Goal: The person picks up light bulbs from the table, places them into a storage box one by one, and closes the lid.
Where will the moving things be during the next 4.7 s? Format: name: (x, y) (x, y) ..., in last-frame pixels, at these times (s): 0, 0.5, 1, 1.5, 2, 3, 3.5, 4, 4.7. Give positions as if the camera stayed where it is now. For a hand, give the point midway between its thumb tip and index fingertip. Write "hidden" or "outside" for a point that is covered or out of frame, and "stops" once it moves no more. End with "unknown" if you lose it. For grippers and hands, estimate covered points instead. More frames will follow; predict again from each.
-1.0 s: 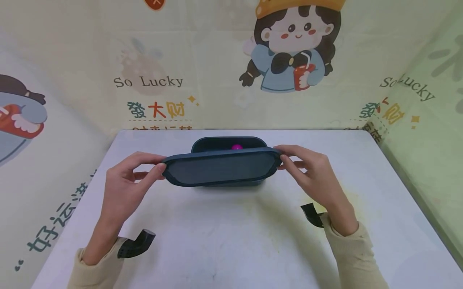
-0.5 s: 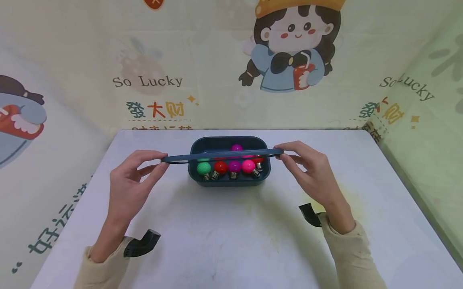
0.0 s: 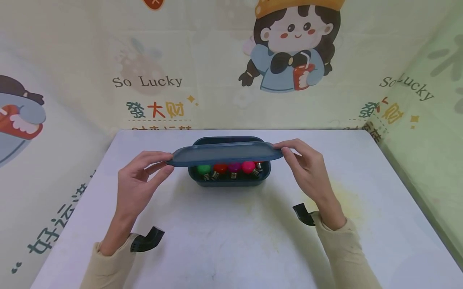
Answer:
left hand: (167, 162) (172, 164) (178, 169) (180, 166) (184, 166) (187, 155) (189, 156) stops
right hand: (279, 150) (275, 155) (271, 164) (269, 160) (271, 162) (269, 154) stops

